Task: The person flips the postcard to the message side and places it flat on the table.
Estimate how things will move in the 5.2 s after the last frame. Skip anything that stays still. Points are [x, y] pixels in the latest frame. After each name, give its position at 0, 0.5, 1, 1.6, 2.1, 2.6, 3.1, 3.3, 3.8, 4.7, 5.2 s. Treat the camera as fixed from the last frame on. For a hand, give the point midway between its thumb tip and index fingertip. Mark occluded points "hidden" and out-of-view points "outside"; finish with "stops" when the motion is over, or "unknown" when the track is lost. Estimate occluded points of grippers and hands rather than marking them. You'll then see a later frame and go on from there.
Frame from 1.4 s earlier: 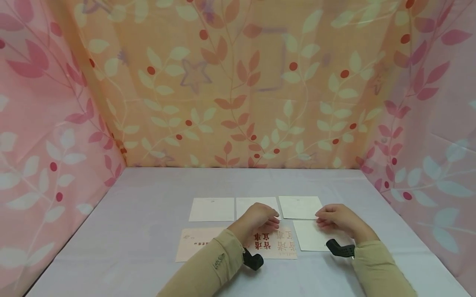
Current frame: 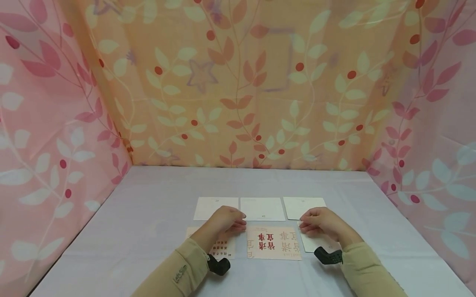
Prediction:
pink postcard with large red characters: [273, 243] [273, 243] [273, 243] [273, 243] [273, 243] [273, 243] [271, 241] [271, 241] [272, 240] [272, 237] [273, 232]
right hand: [301, 221] [299, 225] [298, 226] [296, 226] stops

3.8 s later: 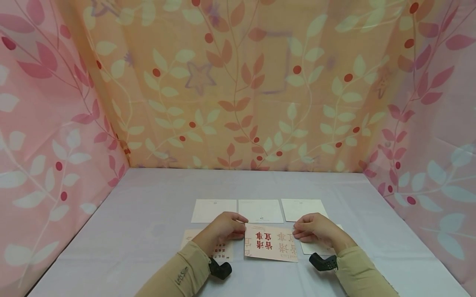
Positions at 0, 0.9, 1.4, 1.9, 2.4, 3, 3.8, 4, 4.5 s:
pink postcard with large red characters: [271, 242] [271, 238] [272, 234] [273, 234] [273, 227] [273, 224] [272, 221] stops

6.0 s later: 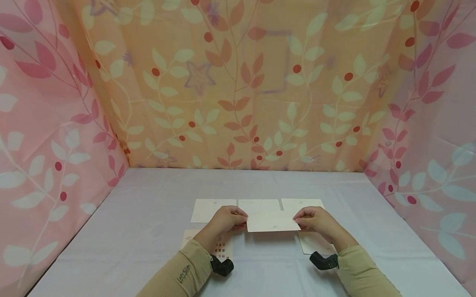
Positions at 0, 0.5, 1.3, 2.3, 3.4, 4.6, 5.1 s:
pink postcard with large red characters: [272, 221] [271, 222] [270, 224] [271, 229] [271, 236] stops
left hand: [247, 219] [245, 217] [245, 221] [247, 227] [247, 234] stops
right hand: [295, 223] [294, 224] [293, 225] [293, 230] [293, 236] stops

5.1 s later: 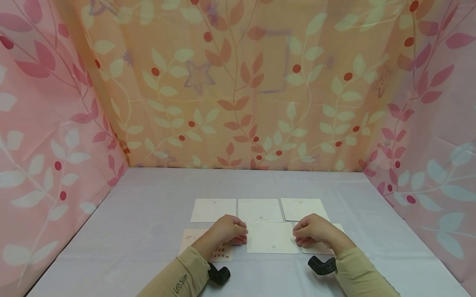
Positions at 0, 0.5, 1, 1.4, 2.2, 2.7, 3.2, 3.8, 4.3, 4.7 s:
pale pink postcard with small red text: [216, 250] [216, 250] [216, 250] [216, 250] [216, 250] [216, 250] [216, 250] [216, 250] [201, 245] [200, 242]
left hand: [247, 233] [247, 233] [241, 227] [232, 225] [212, 229] [198, 229] [187, 227] [181, 228] stops
right hand: [292, 236] [292, 235] [292, 222] [275, 223] [248, 225] [237, 231] [231, 233] stops

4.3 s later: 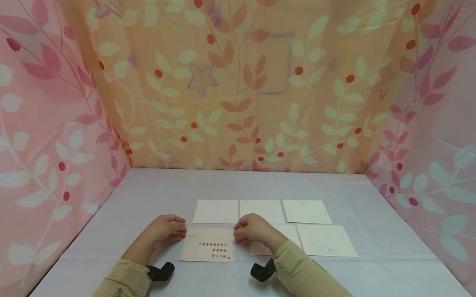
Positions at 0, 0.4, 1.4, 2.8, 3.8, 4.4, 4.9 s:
pale pink postcard with small red text: [208, 244] [208, 242] [209, 240] [214, 232] [216, 225] stops
right hand: [232, 235] [232, 235] [234, 234] [237, 230] stops

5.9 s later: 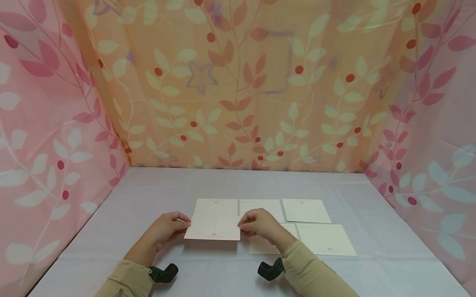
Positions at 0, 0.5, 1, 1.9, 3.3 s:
pale pink postcard with small red text: [214, 227] [215, 227] [216, 228] [219, 238] [222, 239]
left hand: [188, 225] [189, 226] [191, 228] [191, 236] [197, 236]
right hand: [237, 229] [239, 227] [241, 227] [242, 236] [246, 236]

